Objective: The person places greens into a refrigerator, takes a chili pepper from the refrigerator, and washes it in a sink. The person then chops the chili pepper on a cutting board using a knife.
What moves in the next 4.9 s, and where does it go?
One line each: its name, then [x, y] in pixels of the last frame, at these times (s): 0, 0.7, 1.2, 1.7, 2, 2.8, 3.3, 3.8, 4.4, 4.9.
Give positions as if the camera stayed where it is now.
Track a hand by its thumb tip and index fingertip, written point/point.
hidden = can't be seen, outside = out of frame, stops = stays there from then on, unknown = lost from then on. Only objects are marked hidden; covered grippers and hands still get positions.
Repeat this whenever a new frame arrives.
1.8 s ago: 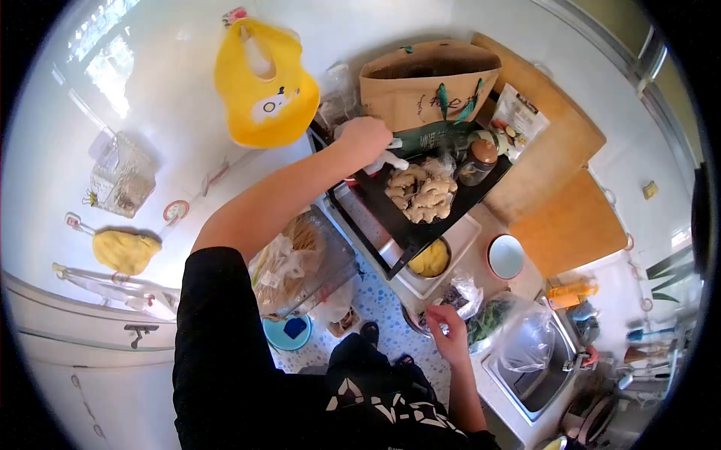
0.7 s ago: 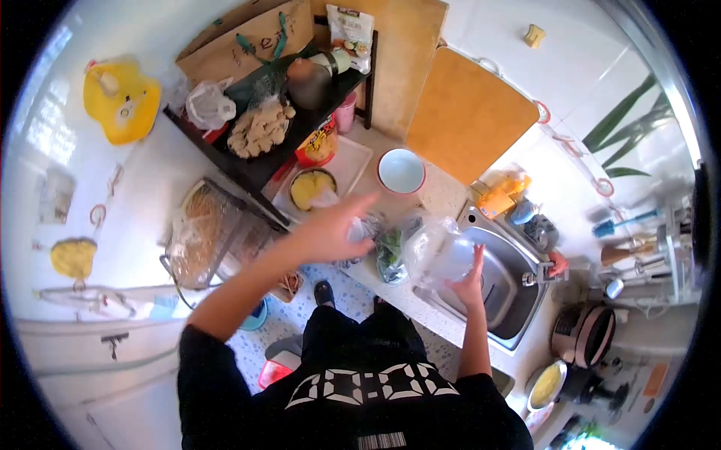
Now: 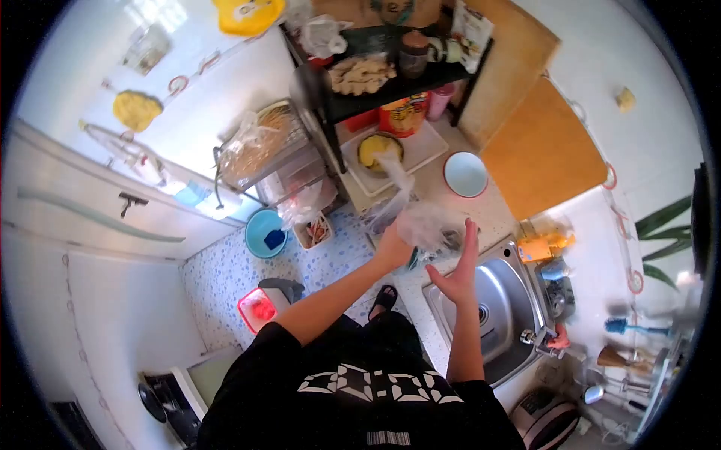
clear bag of leafy greens: [426, 234] [256, 299] [202, 346] [171, 352] [152, 344] [139, 317] [128, 284] [128, 294] [131, 327] [117, 344]
cream door with wavy glass panel: [96, 219] [96, 219] [96, 219] [96, 219] [96, 219] [96, 219] [91, 197] [79, 221] [75, 255] [78, 327]
left hand: [417, 235]/[419, 217] [233, 330]/[205, 300] [202, 353]/[190, 337] [162, 353]/[156, 344] [143, 361]/[139, 354] [122, 325]/[123, 321] [111, 291]/[113, 287] [111, 301]/[113, 298] [114, 332]/[115, 330] [99, 346]/[100, 343]
right hand: [426, 266]/[468, 224] [243, 322]/[233, 307] [172, 364]/[161, 346] [148, 354]/[140, 347] [132, 356]/[128, 345] [120, 273]/[115, 261] [130, 213]/[130, 204] [128, 254]/[127, 249] [117, 306]/[116, 298] [118, 322]/[114, 323]

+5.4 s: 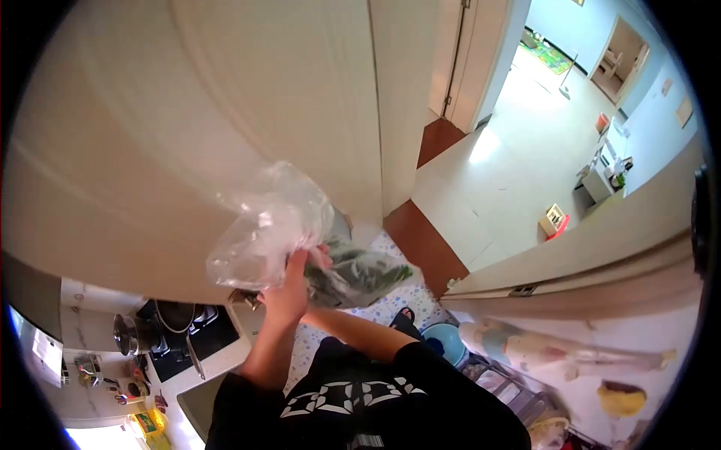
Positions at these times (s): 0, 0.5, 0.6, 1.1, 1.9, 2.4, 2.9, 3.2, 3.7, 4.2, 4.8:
clear bag of leafy greens: [327, 259] [433, 164] [447, 149] [472, 112] [494, 61] [453, 36] [412, 15] outside [322, 10] [267, 22] [197, 55]
cream door with wavy glass panel: [180, 169] [228, 129] [228, 129] [228, 129] hidden hidden hidden hidden hidden hidden hidden
left hand: [300, 247]/[314, 249] [426, 140]/[433, 142] [437, 128]/[442, 129] [461, 95]/[465, 97] [482, 51]/[484, 52] [447, 33]/[449, 36] [410, 14]/[407, 12] outside/[368, 0] [316, 14]/[318, 16] [262, 26]/[257, 28] [194, 56]/[196, 60]
right hand: [275, 316]/[255, 304] [436, 202]/[431, 191] [464, 175]/[457, 164] [489, 132]/[480, 126] [510, 67]/[502, 68] [467, 36]/[460, 34] [419, 10]/[413, 12] outside [325, 3]/[321, 8] [268, 17]/[266, 24] [204, 47]/[202, 53]

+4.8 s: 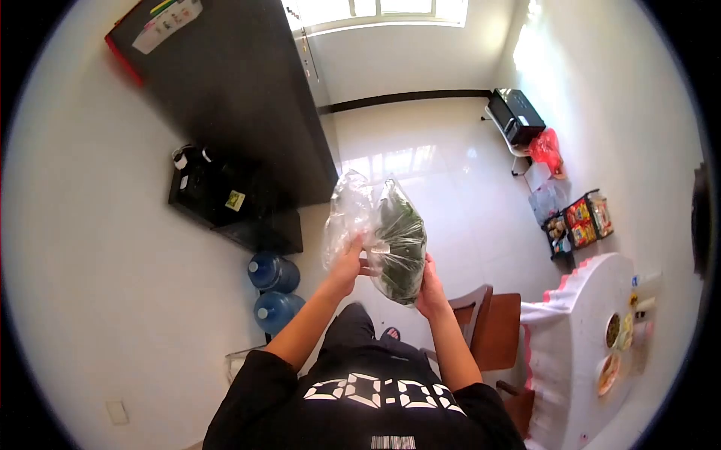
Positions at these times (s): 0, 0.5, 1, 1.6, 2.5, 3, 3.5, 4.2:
clear bag of leafy greens: [389, 238] [397, 118] [380, 58] [342, 42] [350, 20] [365, 17] [354, 34] [325, 46]
dark gray refrigerator door: [313, 79] [313, 79] [313, 79] [313, 79] [284, 14] outside outside [340, 7]
left hand: [358, 235]/[369, 236] [388, 118]/[400, 123] [366, 53]/[379, 55] [332, 43]/[339, 39] [344, 19]/[342, 20] [358, 18]/[358, 14] [349, 34]/[354, 34] [322, 48]/[325, 44]
right hand: [429, 259]/[413, 251] [412, 128]/[421, 122] [407, 59]/[402, 50] [316, 17]/[312, 12] [322, 20]/[324, 17] [370, 11]/[365, 9] [379, 2]/[376, 5] [379, 3]/[377, 8]

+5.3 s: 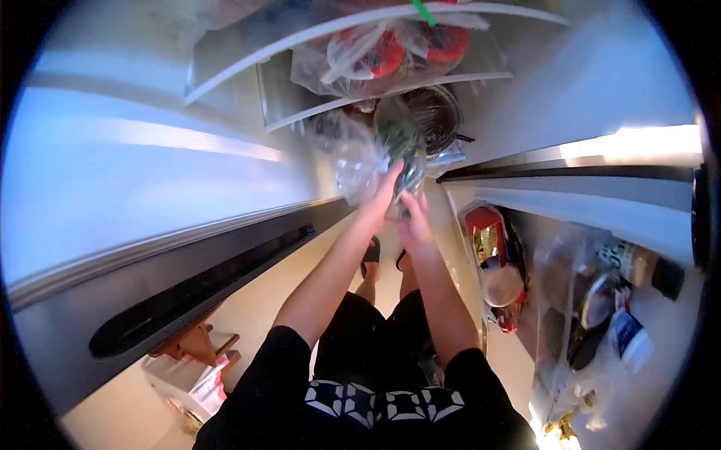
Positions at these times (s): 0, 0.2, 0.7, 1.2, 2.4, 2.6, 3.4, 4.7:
clear bag of leafy greens: [392, 155] [394, 123] hidden hidden hidden hidden hidden hidden
translucent white bag of food: [208, 13] [208, 13] [208, 13] [208, 13] outside outside [326, 188] outside
left hand: [399, 161]/[396, 164] [411, 136]/[383, 115] [390, 224]/[384, 193] [332, 207]/[305, 157] [175, 88]/[211, 54] [144, 101]/[202, 44] [183, 181]/[243, 112] outside
right hand: [405, 193]/[408, 178] [408, 149]/[404, 138] [390, 99]/[388, 95] [365, 141]/[360, 124] unknown

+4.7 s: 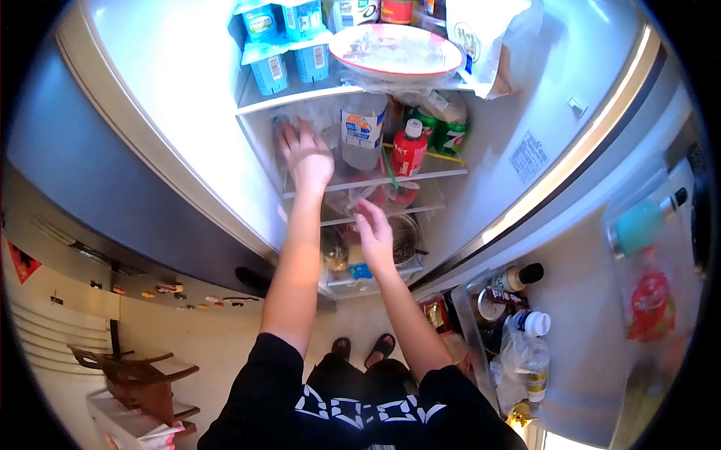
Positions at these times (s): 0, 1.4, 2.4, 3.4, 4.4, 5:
translucent white bag of food: [304, 133] [310, 165] stops
clear bag of red-lidded cups: [389, 197] [405, 191] [416, 188] [416, 188] [422, 185] [424, 188]
left hand: [317, 136]/[300, 116] [372, 220]/[359, 202] [372, 225]/[369, 207] [350, 249]/[344, 240] [380, 165]/[377, 156] [374, 207]/[357, 194]
right hand: [358, 217]/[361, 200] [417, 214]/[438, 198] [411, 230]/[431, 219] [365, 213]/[364, 199] [402, 206]/[412, 194] [410, 208]/[419, 199]

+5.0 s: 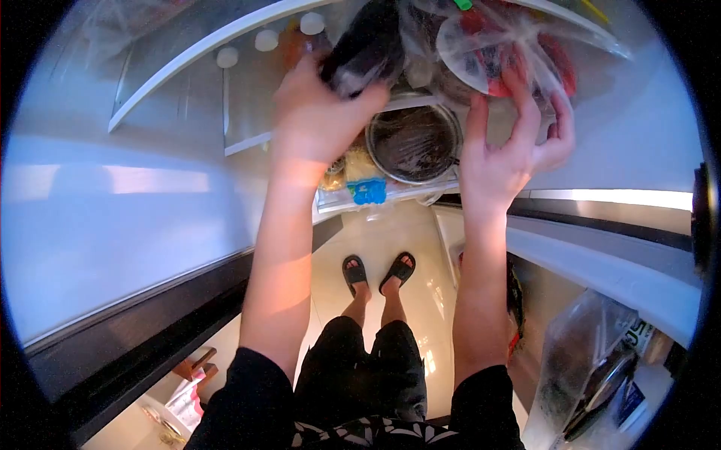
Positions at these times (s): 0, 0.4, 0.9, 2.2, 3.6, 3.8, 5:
dark gray refrigerator door: [597, 337] [597, 337] [597, 337] [597, 337] [597, 337] [597, 337] [617, 334]
dark purple eggplant: [366, 47] [349, 125] [327, 249] [337, 186] [337, 149] stops
clear plastic bag with red print: [372, 54] [358, 122] [334, 223] [369, 177] [405, 249] [387, 257] [339, 390]
left hand: [380, 88]/[336, 61] [348, 211]/[298, 155] [323, 310]/[318, 267] [350, 237]/[345, 204] [355, 159]/[336, 136] [366, 208]/[359, 183] [333, 362]/[343, 347]
right hand: [479, 96]/[508, 77] [481, 100]/[517, 80] [482, 98]/[517, 78] [376, 188]/[376, 163] [420, 254]/[420, 232] [399, 253]/[408, 223] [536, 431]/[541, 418]

